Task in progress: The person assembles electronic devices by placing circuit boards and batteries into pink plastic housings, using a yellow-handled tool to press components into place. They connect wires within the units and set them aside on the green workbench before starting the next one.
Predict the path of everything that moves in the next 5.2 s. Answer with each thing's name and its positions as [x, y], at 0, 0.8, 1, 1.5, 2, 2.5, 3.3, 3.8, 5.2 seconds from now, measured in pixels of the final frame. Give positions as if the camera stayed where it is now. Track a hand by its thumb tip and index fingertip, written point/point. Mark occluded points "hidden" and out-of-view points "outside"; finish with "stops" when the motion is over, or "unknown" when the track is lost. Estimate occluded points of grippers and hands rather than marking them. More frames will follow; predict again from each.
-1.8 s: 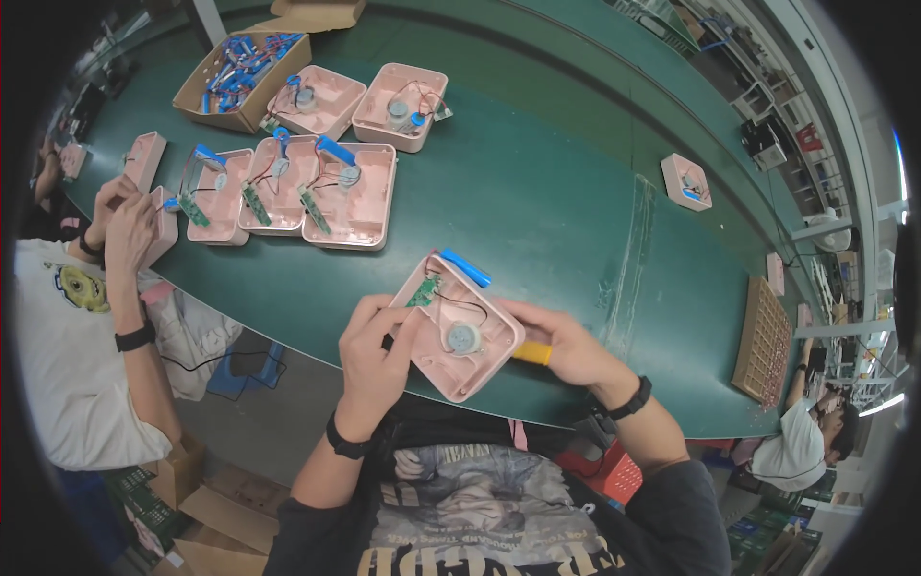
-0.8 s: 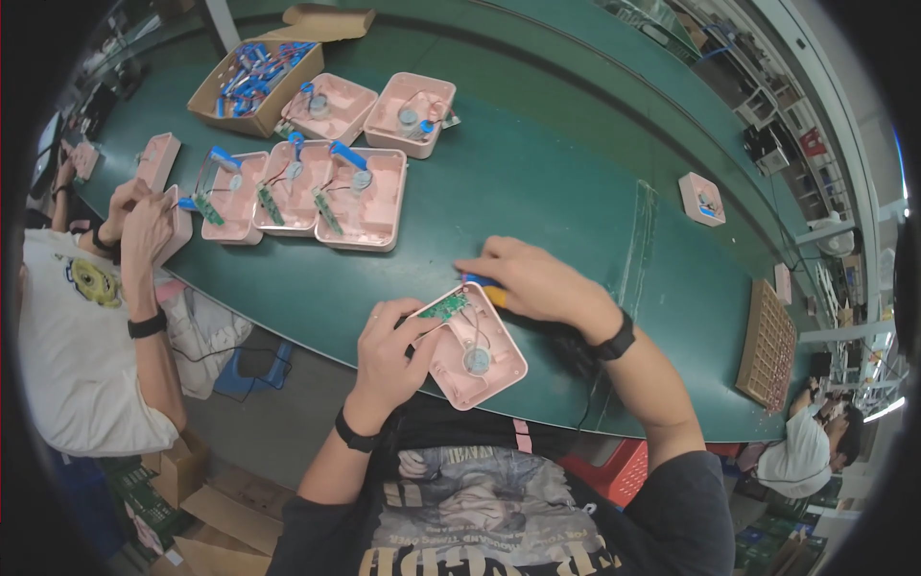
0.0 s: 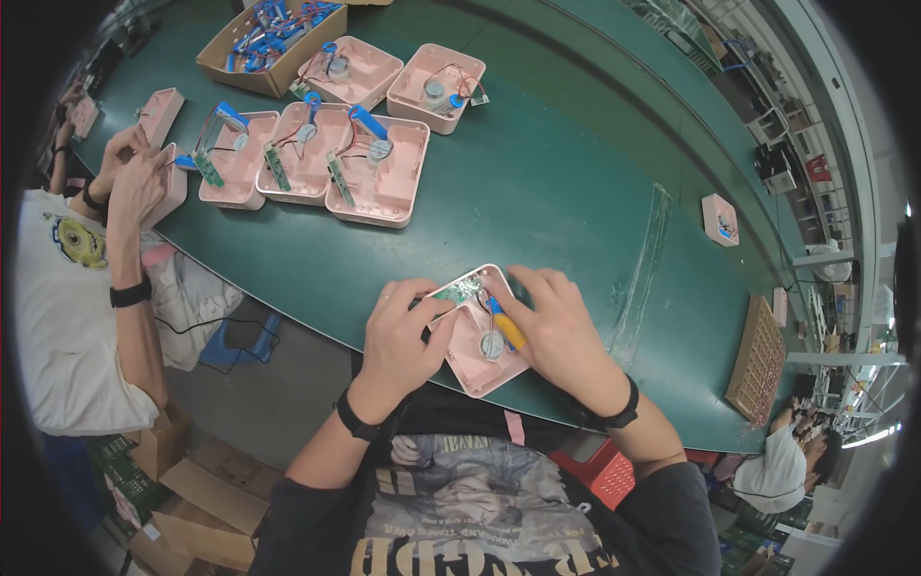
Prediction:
pink plastic housing: [482, 331] [534, 305] [602, 217] [732, 189] stops
pink plastic housing: [378, 171] [378, 171] [387, 201] [460, 279] [458, 287] [461, 284] [470, 307] [485, 339] [490, 321]
blue cylindrical battery: [497, 308] [556, 297] [621, 224] [739, 194] stops
blue cylindrical battery: [368, 121] [368, 121] [377, 152] [501, 248] [471, 227] [513, 231] [546, 260] hidden [524, 263]
green circuit board: [340, 181] [340, 181] [348, 215] [430, 253] [423, 253] [442, 243] [496, 270] [469, 296] [468, 282]
right hand: [504, 324]/[493, 279] [553, 350]/[561, 329] [590, 265]/[601, 254] [558, 225]/[556, 193] [470, 250]/[472, 207] [528, 250]/[523, 219] [519, 296]/[523, 285] [503, 303]/[501, 288] [552, 266]/[535, 242]

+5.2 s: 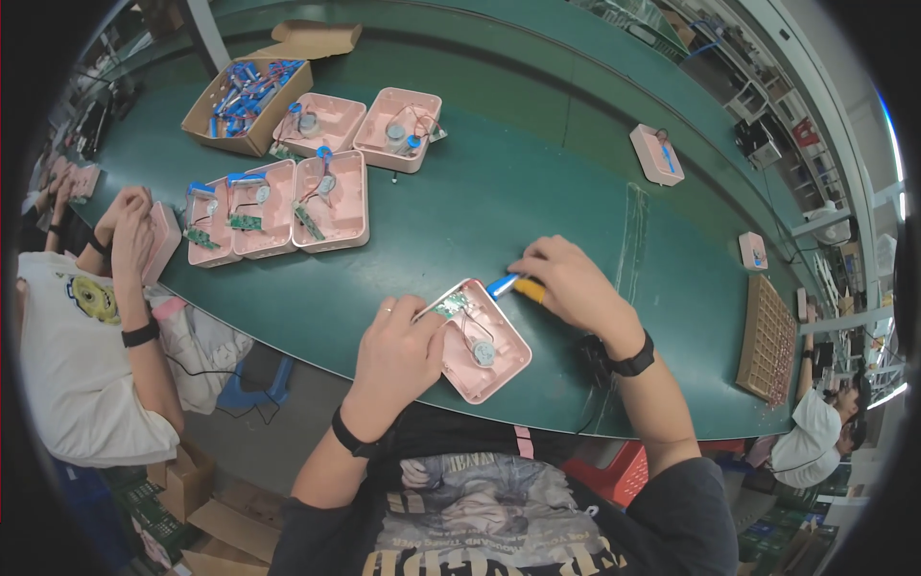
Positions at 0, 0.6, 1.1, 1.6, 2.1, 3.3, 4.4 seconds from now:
pink plastic housing: [476, 341] [481, 337] [466, 337] [458, 333] [468, 331] [543, 222] [630, 136]
pink plastic housing: [331, 200] [331, 200] [331, 200] [331, 200] [331, 200] [335, 209] [451, 315]
blue cylindrical battery: [504, 284] [521, 286] [499, 317] [475, 311] hidden [565, 228] [644, 141]
blue cylindrical battery: [325, 156] [325, 156] [325, 156] [325, 156] [325, 156] [325, 166] [522, 300]
green circuit board: [449, 307] [448, 304] [449, 306] [452, 304] [450, 302] [535, 188] hidden
green circuit board: [308, 222] [308, 222] [308, 222] [308, 222] [308, 222] [312, 233] [459, 288]
left hand: [439, 331]/[439, 325] [439, 330]/[437, 323] [438, 328]/[437, 324] [441, 329]/[438, 323] [440, 328]/[438, 325] [371, 279]/[343, 247] [435, 288]/[429, 279]
right hand: [534, 283]/[514, 262] [523, 311]/[517, 296] [504, 331]/[501, 304] [495, 334]/[494, 313] [486, 316]/[486, 305] [562, 269]/[566, 257] [497, 294]/[483, 279]

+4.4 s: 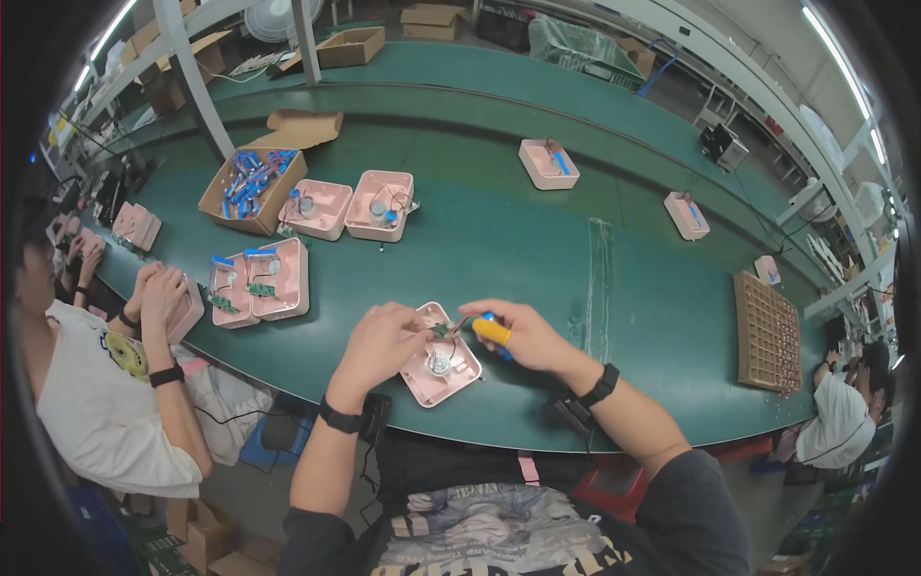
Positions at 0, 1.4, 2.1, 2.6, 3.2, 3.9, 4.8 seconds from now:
pink plastic housing: [437, 356] [457, 376] [456, 388] [457, 388] [450, 366] [445, 368] [437, 391]
blue cylindrical battery: [495, 334] hidden [509, 312] [509, 312] [479, 336] [452, 326] [453, 322]
green circuit board: [440, 331] [459, 311] [427, 358] [433, 352] [421, 343] [422, 341] [420, 359]
left hand: [421, 334]/[416, 328] [432, 376]/[434, 339] [439, 374]/[433, 355] [435, 377]/[436, 368] [424, 369]/[421, 366] [412, 366]/[411, 364] [409, 379]/[407, 373]
right hand: [472, 332]/[461, 321] [493, 332]/[490, 320] [471, 363]/[466, 352] [473, 366]/[466, 355] [478, 377]/[470, 349] [476, 381]/[467, 374] [460, 337]/[454, 316]

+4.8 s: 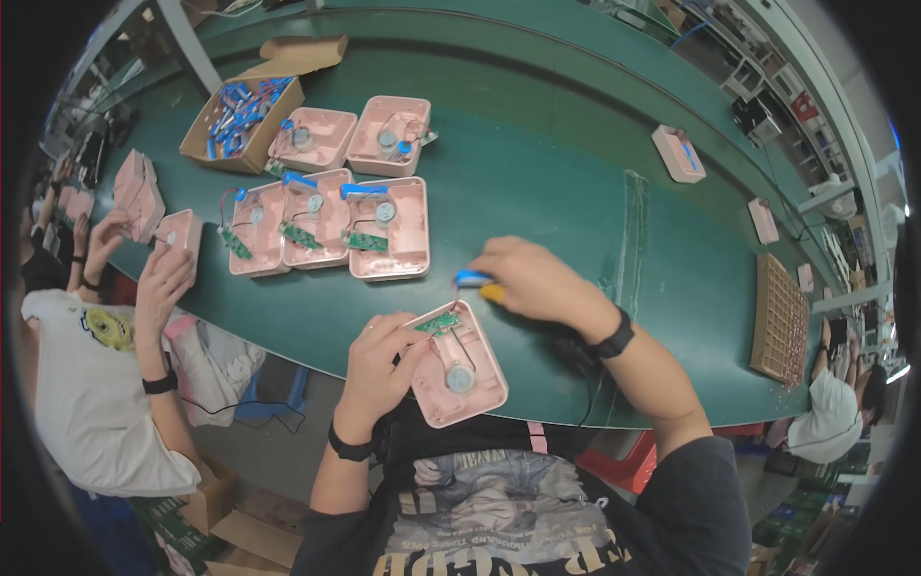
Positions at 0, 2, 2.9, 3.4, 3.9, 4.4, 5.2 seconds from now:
pink plastic housing: [456, 364] [468, 331] [468, 328] [482, 345] [489, 361] [483, 353] [558, 180]
blue cylindrical battery: [473, 278] [460, 304] [476, 306] [504, 329] [520, 346] [508, 333] [574, 183]
green circuit board: [437, 325] [439, 312] [438, 309] [449, 310] [465, 320] [455, 312] hidden
left hand: [421, 344]/[419, 337] [447, 344]/[454, 307] [435, 340]/[431, 324] [435, 343]/[440, 323] [441, 351]/[448, 331] [436, 347]/[443, 322] [418, 280]/[399, 255]
right hand: [480, 295]/[474, 270] [488, 320]/[473, 304] [512, 368]/[502, 344] [521, 348]/[499, 314] [512, 390]/[497, 369] [513, 388]/[500, 380] [607, 205]/[587, 204]

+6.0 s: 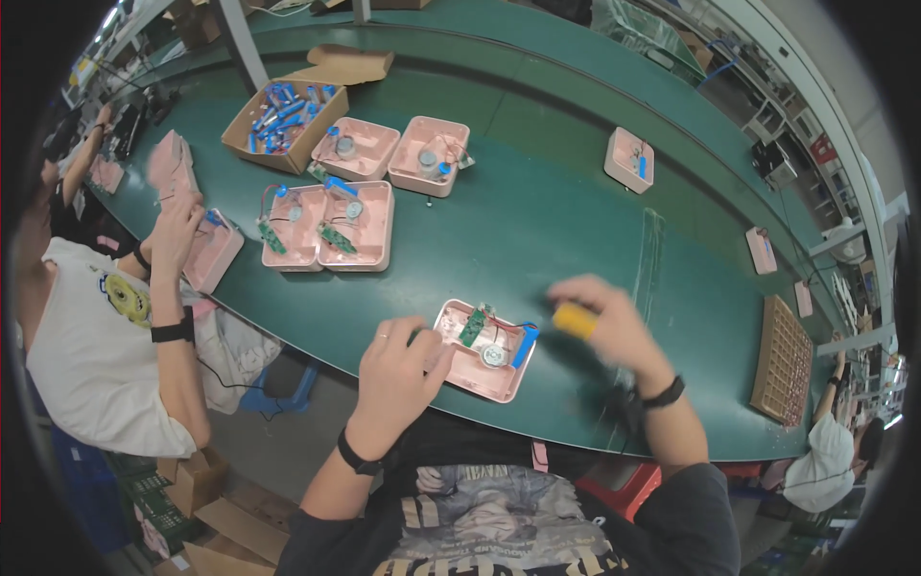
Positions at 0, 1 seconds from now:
blue cylindrical battery: [525, 344] [534, 313]
left hand: [454, 357]/[439, 349] [457, 319]/[454, 317]
right hand: [560, 312]/[555, 291] [528, 329]/[522, 302]

